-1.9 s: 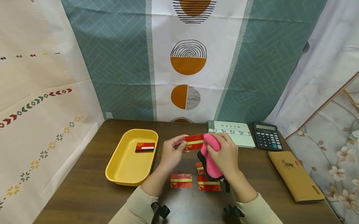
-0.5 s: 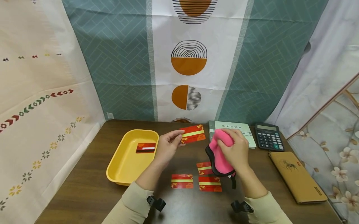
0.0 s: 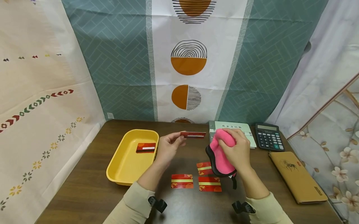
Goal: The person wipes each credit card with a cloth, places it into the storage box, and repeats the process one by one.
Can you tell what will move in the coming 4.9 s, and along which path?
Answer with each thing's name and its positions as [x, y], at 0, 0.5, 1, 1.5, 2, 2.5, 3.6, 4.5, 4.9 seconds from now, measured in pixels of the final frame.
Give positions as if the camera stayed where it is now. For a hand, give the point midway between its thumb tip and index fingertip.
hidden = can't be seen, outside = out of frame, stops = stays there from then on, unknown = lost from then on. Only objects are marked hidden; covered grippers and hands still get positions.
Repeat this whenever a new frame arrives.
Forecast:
pink cleaning cloth with black edge: [222, 153] [215, 154] [206, 159] [207, 158] [212, 156] [222, 156] [226, 159] stops
red credit card: [193, 135] [199, 138] [199, 139] [198, 139] [197, 141] [178, 135] [144, 135] [146, 147] [147, 148]
left hand: [183, 135] [189, 141] [197, 143] [196, 143] [187, 143] [167, 136] [133, 136] [136, 147] [139, 143]
right hand: [219, 134] [211, 136] [198, 141] [201, 140] [208, 138] [218, 138] [224, 140] stops

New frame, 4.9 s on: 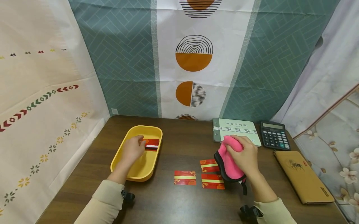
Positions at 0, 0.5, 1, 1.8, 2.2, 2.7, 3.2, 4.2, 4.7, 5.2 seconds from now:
pink cleaning cloth with black edge: [230, 159] [233, 159] [235, 159] [239, 159] [239, 160] [237, 161] [235, 161] [212, 158] [213, 155] [214, 153]
red credit card: [210, 166] [210, 166] [210, 166] [207, 165] [204, 163] [201, 164] [196, 159] [200, 141] [202, 141] [204, 140]
left hand: [143, 139] [170, 140] [198, 154] [205, 165] [199, 162] [198, 162] [191, 157] [200, 140] [199, 138] [197, 137]
right hand: [228, 140] [231, 140] [234, 141] [238, 141] [237, 142] [236, 142] [233, 143] [206, 140] [208, 137] [210, 135]

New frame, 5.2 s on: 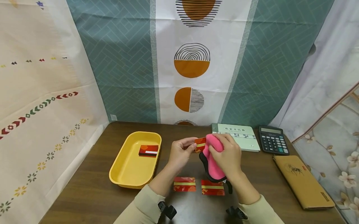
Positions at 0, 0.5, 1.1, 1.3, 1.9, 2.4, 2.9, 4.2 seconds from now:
pink cleaning cloth with black edge: [214, 158] [206, 160] [205, 161] [215, 158] [226, 159] [225, 160] [218, 162] [210, 161]
red credit card: [203, 144] [196, 143] [198, 144] [199, 144] [195, 140] [192, 137] [199, 142] [201, 146]
left hand: [197, 142] [193, 141] [196, 141] [192, 141] [184, 140] [181, 137] [189, 143] [196, 146]
right hand: [209, 140] [203, 142] [201, 142] [211, 140] [225, 139] [223, 141] [214, 143] [206, 142]

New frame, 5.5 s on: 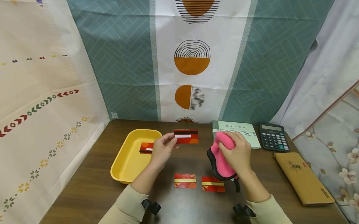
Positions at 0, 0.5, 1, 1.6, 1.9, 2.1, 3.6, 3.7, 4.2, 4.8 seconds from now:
pink cleaning cloth with black edge: [223, 156] [227, 157] [227, 158] [226, 158] [227, 159] [228, 159] [230, 164] stops
red credit card: [186, 136] [163, 131] [146, 133] [149, 145] stops
left hand: [176, 138] [152, 132] [135, 135] [139, 146] [139, 146] [139, 145] [182, 170] [181, 171] [181, 180] [181, 178]
right hand: [220, 137] [226, 138] [225, 139] [224, 139] [225, 140] [227, 140] [227, 146] stops

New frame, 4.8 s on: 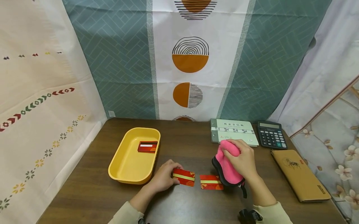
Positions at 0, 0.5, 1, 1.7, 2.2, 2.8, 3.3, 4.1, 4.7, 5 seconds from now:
pink cleaning cloth with black edge: [228, 163] [225, 159] [217, 154] [213, 153] [211, 154] [225, 153] [225, 152] [216, 155] [209, 155] [208, 153]
red credit card: [184, 177] [190, 152] [200, 139] [201, 139] [198, 141] [194, 137] [194, 134] [198, 137] stops
left hand: [180, 176] [182, 149] [192, 138] [196, 138] [191, 139] [184, 136] [184, 136] [189, 137] [196, 138] [196, 137]
right hand: [224, 145] [220, 140] [212, 135] [206, 134] [207, 135] [222, 133] [223, 133] [211, 135] [204, 136] [202, 135]

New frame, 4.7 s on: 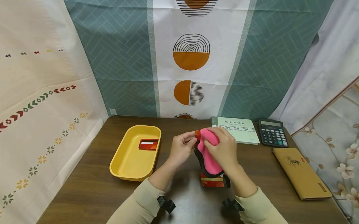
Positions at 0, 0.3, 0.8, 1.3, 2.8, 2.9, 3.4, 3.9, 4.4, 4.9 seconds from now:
pink cleaning cloth with black edge: [210, 153] [208, 151] [210, 151] [209, 152] [223, 158] [222, 158] [223, 158] [223, 158] [226, 158] [232, 158]
red credit card: [199, 135] [198, 134] [199, 134] [199, 137] [152, 129] [149, 129] [148, 139] [148, 143] stops
left hand: [196, 136] [197, 135] [194, 136] [190, 137] [139, 128] [137, 129] [138, 138] [137, 142] [151, 133] [173, 141]
right hand: [205, 134] [203, 133] [205, 133] [207, 135] [220, 140] [220, 140] [219, 140] [220, 140] [225, 139] [231, 139]

